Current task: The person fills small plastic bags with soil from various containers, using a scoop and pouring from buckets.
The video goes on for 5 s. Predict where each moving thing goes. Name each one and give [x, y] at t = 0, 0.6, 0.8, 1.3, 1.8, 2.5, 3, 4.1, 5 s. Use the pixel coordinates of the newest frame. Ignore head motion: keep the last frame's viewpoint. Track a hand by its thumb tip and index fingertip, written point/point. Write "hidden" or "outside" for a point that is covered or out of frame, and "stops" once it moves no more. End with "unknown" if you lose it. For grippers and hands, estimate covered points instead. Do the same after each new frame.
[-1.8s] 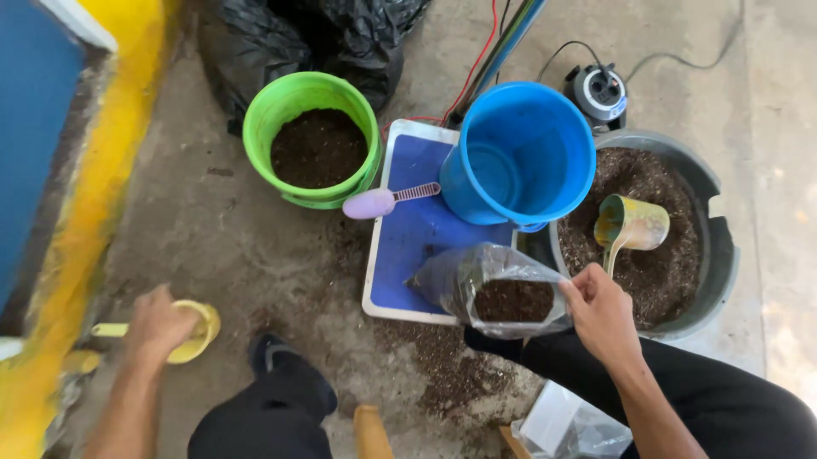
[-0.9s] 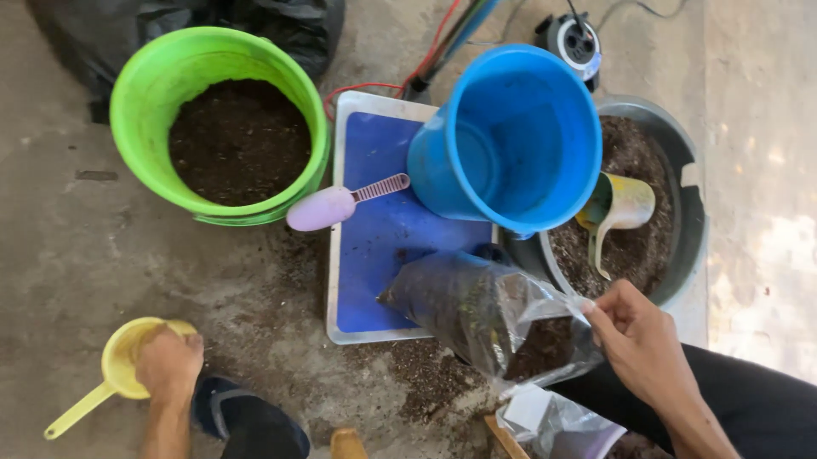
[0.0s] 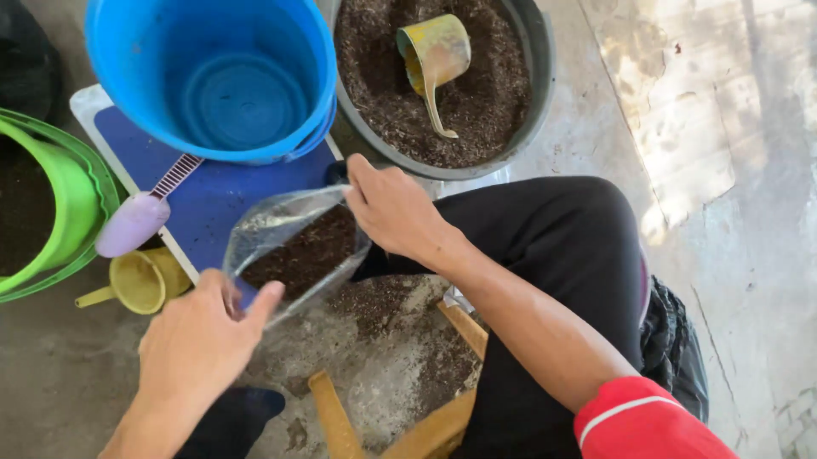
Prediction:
clear plastic bag of soil: [296, 255] [295, 225] [291, 226] [292, 227] [296, 238] [277, 294] outside outside outside
left hand: [273, 294]/[230, 317] [229, 251]/[236, 280] [231, 260]/[234, 290] [242, 267]/[241, 301] [251, 284]/[258, 312] [132, 435]/[176, 438] outside outside outside
right hand: [350, 184]/[364, 181] [375, 174]/[375, 158] [386, 164]/[381, 154] [368, 186]/[370, 154] [381, 184]/[380, 158] [270, 299]/[285, 288] outside outside [259, 345]/[234, 299]

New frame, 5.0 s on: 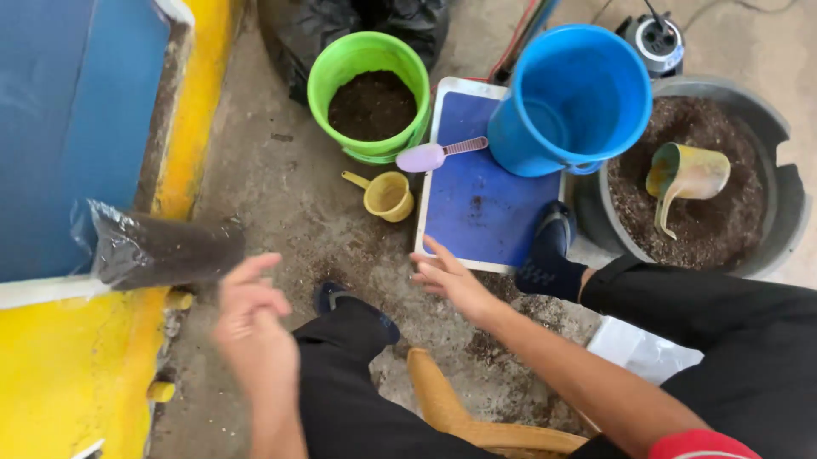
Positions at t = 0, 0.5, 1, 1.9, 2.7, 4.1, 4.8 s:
green bucket of soil: [370, 98] [370, 98] [370, 98] [331, 154] hidden [520, 219] [520, 219]
empty blue bucket: [572, 99] [572, 99] [572, 99] [572, 99] [572, 99] [278, 219] [290, 289]
left hand: [275, 297]/[287, 293] [437, 272]/[415, 263] [395, 227]/[390, 233] [347, 201]/[357, 198] unknown
right hand: [426, 266]/[421, 238] [577, 207]/[545, 205] [687, 245]/[670, 234] [533, 309]/[530, 285] [634, 204]/[639, 225] [319, 243]/[345, 225] [279, 270]/[303, 251]

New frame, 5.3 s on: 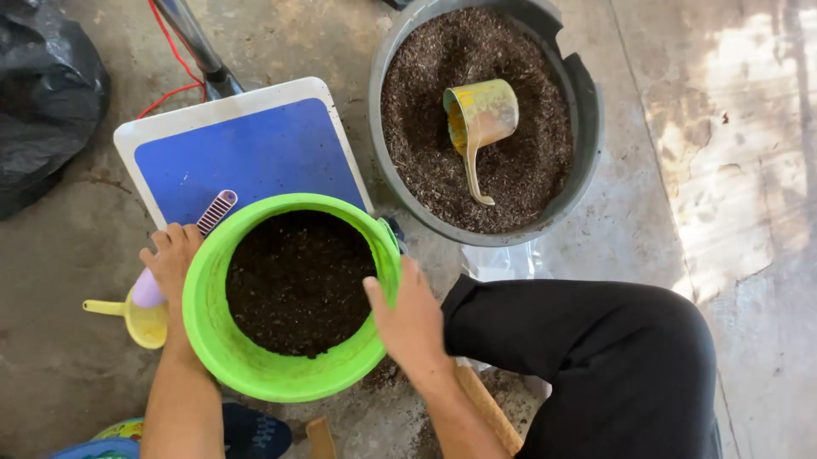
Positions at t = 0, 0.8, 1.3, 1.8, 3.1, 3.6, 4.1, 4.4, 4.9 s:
green bucket of soil: [294, 296] [299, 294] [301, 295] [307, 309] [303, 290] [305, 283] [305, 263] [299, 289] [310, 266]
lilac plastic scoop: [160, 278] [177, 357] [242, 268] [273, 285] [292, 251] [297, 253] [267, 258] [282, 244] [266, 250]
left hand: [188, 240]/[179, 239] [101, 364]/[67, 352] [187, 306]/[157, 292] [270, 295]/[246, 304] [286, 263]/[257, 269] [296, 268]/[272, 278] [250, 292]/[214, 297] [274, 250]/[252, 262] [252, 281]/[218, 282]
right hand: [377, 270]/[407, 245] [314, 222]/[325, 210] [336, 232]/[350, 224] [350, 245]/[362, 234] [385, 288]/[399, 271] [385, 273]/[398, 255] [359, 216]/[367, 193] [381, 285]/[393, 270] [349, 206]/[358, 189]

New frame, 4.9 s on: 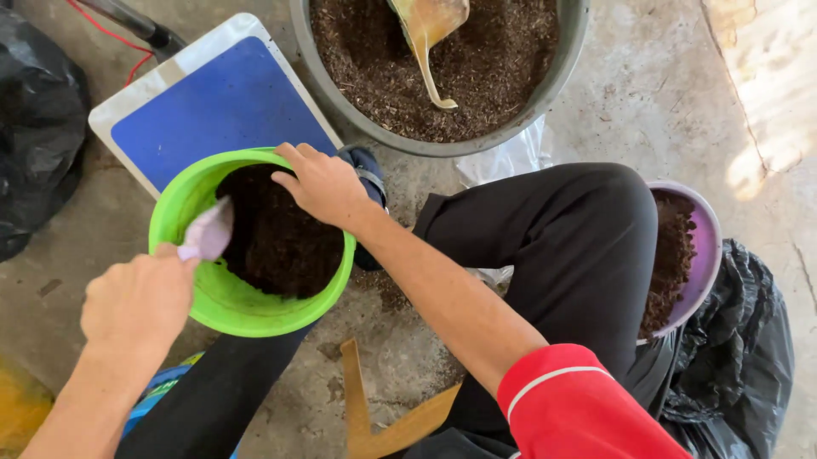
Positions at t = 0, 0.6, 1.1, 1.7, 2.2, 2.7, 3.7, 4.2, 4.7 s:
green bucket of soil: [251, 242] [258, 255] [260, 242] [250, 258] [239, 250] [248, 263] [243, 262] [236, 246] [251, 253]
lilac plastic scoop: [206, 235] [243, 246] [249, 215] [245, 213] [204, 253] [237, 240] [221, 271] [230, 229] [243, 219]
left hand: [208, 262]/[181, 267] [228, 265]/[206, 271] [253, 236]/[235, 246] [246, 221]/[232, 235] [203, 277]/[175, 289] [242, 245]/[222, 256] [209, 291]/[178, 306] [243, 256]/[220, 268] [243, 239]/[236, 251]
right hand: [282, 177]/[289, 157] [292, 194]/[285, 174] [329, 219]/[336, 207] [330, 231]/[343, 217] [264, 182]/[268, 161] [321, 214]/[325, 202] [262, 191]/[267, 169] [324, 221]/[326, 194] [307, 222]/[325, 199]

